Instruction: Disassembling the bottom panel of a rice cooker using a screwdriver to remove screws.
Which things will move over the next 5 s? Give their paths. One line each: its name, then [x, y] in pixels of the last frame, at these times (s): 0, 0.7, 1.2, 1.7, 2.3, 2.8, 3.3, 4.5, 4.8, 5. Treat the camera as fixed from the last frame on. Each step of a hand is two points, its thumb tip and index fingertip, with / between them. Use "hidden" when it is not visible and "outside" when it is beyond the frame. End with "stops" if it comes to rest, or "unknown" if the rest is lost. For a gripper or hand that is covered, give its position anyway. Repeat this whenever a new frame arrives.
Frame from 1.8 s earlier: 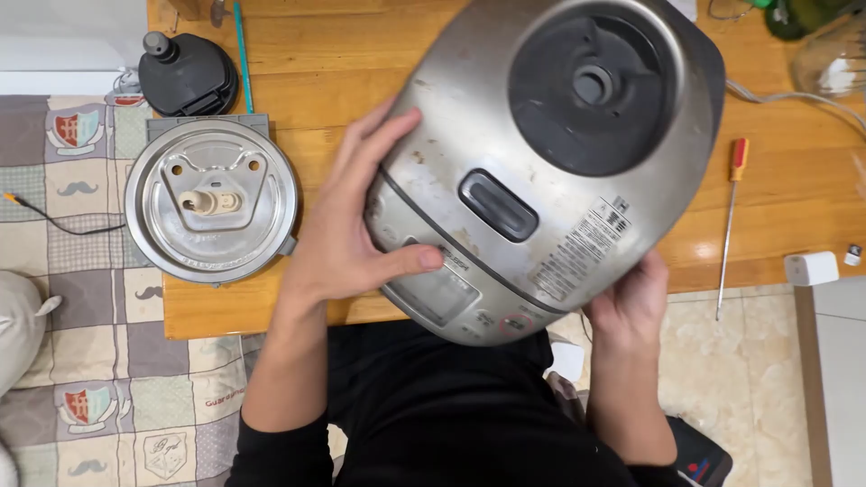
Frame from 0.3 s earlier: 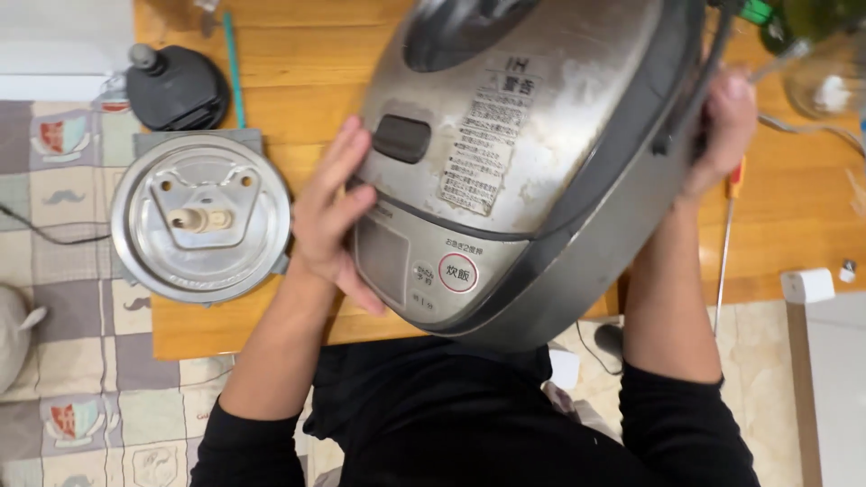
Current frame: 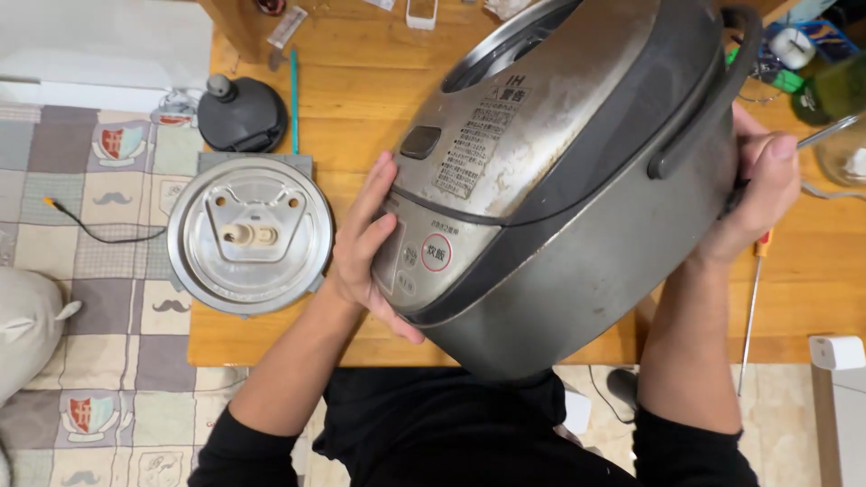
silver and black rice cooker: [562, 183] [533, 147] [540, 160] [536, 157] [507, 193] [499, 212] [516, 219] [506, 204] [500, 211] [501, 212]
black-handled screwdriver: [801, 143] [747, 51] outside hidden hidden hidden outside outside outside outside
left hand: [430, 333]/[400, 217] [400, 311]/[359, 177] [344, 292]/[355, 155] [324, 220]/[324, 160] [314, 292]/[347, 262] [302, 289]/[344, 267] [296, 315]/[347, 278] [481, 27]/[508, 6] [468, 39]/[496, 6] [472, 42]/[495, 14]
right hand: [799, 153]/[751, 192] outside [745, 4]/[689, 8] [713, 12]/[680, 24] [659, 89]/[650, 94] outside/[707, 36] [684, 38]/outside outside unknown

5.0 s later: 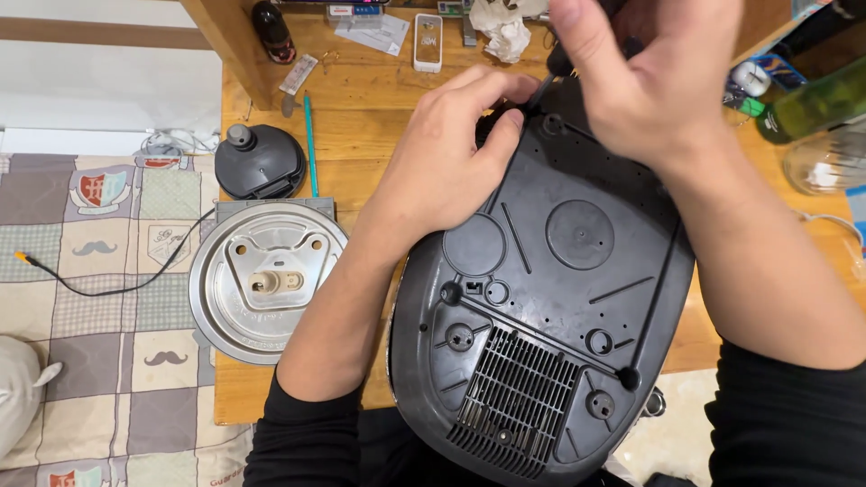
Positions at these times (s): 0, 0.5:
left hand: [510, 119]/[531, 90] [511, 116]/[536, 52]
right hand: outside [564, 27]/[580, 2]

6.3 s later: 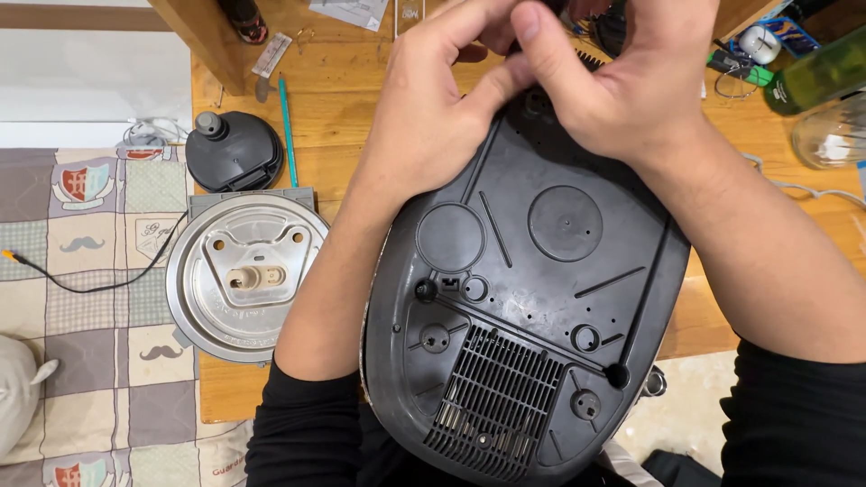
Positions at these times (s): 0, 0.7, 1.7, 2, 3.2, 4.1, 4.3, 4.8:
left hand: [527, 67]/[537, 10] [533, 71]/[532, 2] [516, 51]/[528, 5] [521, 49]/[531, 8] [500, 64]/[511, 8] [520, 56]/[525, 18] [523, 77]/[519, 11] [517, 60]/[530, 1]

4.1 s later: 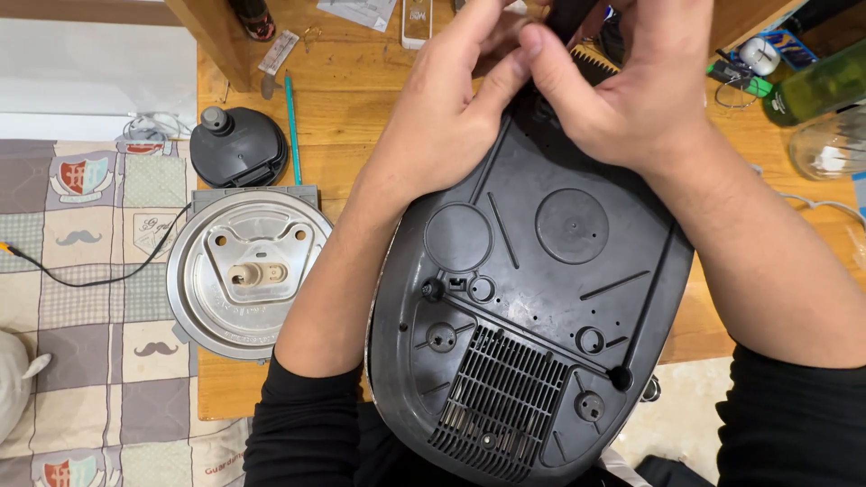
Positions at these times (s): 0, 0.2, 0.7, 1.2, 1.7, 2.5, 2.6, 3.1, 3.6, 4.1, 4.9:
black-handled screwdriver: [563, 22] [555, 26] [556, 21] [557, 23] [548, 26] [577, 20] [582, 18] [582, 27] [584, 29] [583, 32] [585, 37]
left hand: [533, 56]/[539, 19] [535, 77]/[534, 12] [530, 60]/[545, 2] [529, 71]/[532, 17] [530, 80]/outside [542, 79]/[552, 6] [542, 81]/[553, 6] [535, 89]/[547, 39] [542, 95]/[543, 53] stops
right hand: [541, 30]/outside [534, 35]/outside [539, 30]/outside [559, 41]/outside [571, 29]/outside [542, 23]/outside [550, 25]/outside [551, 37]/outside [560, 36]/outside [557, 47]/outside [555, 48]/outside

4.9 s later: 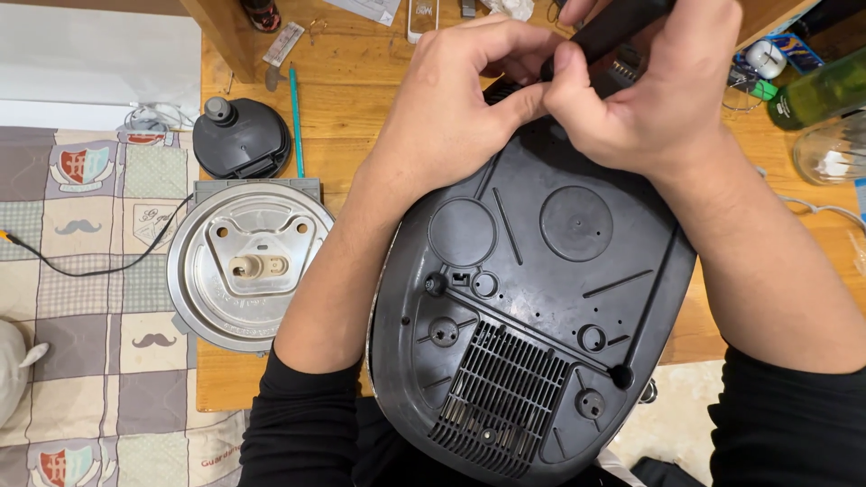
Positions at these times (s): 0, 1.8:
black-handled screwdriver: [598, 34] [846, 176]
left hand: [550, 95]/[557, 56] [583, 147]/[582, 97]
right hand: [567, 46]/outside outside

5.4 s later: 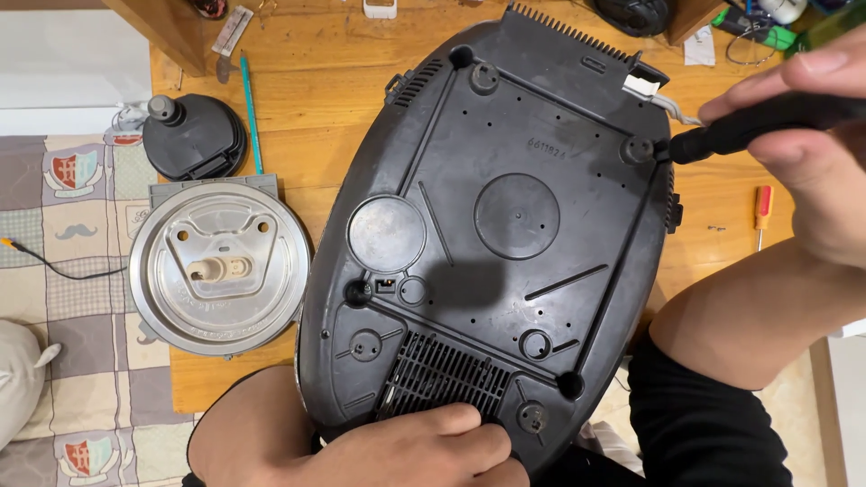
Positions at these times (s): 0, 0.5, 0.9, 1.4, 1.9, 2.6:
right hand: [772, 139]/[800, 54] [739, 125]/[828, 38] [742, 131]/[824, 38] [802, 119]/[819, 34] [753, 127]/[819, 55] [760, 131]/[823, 72]

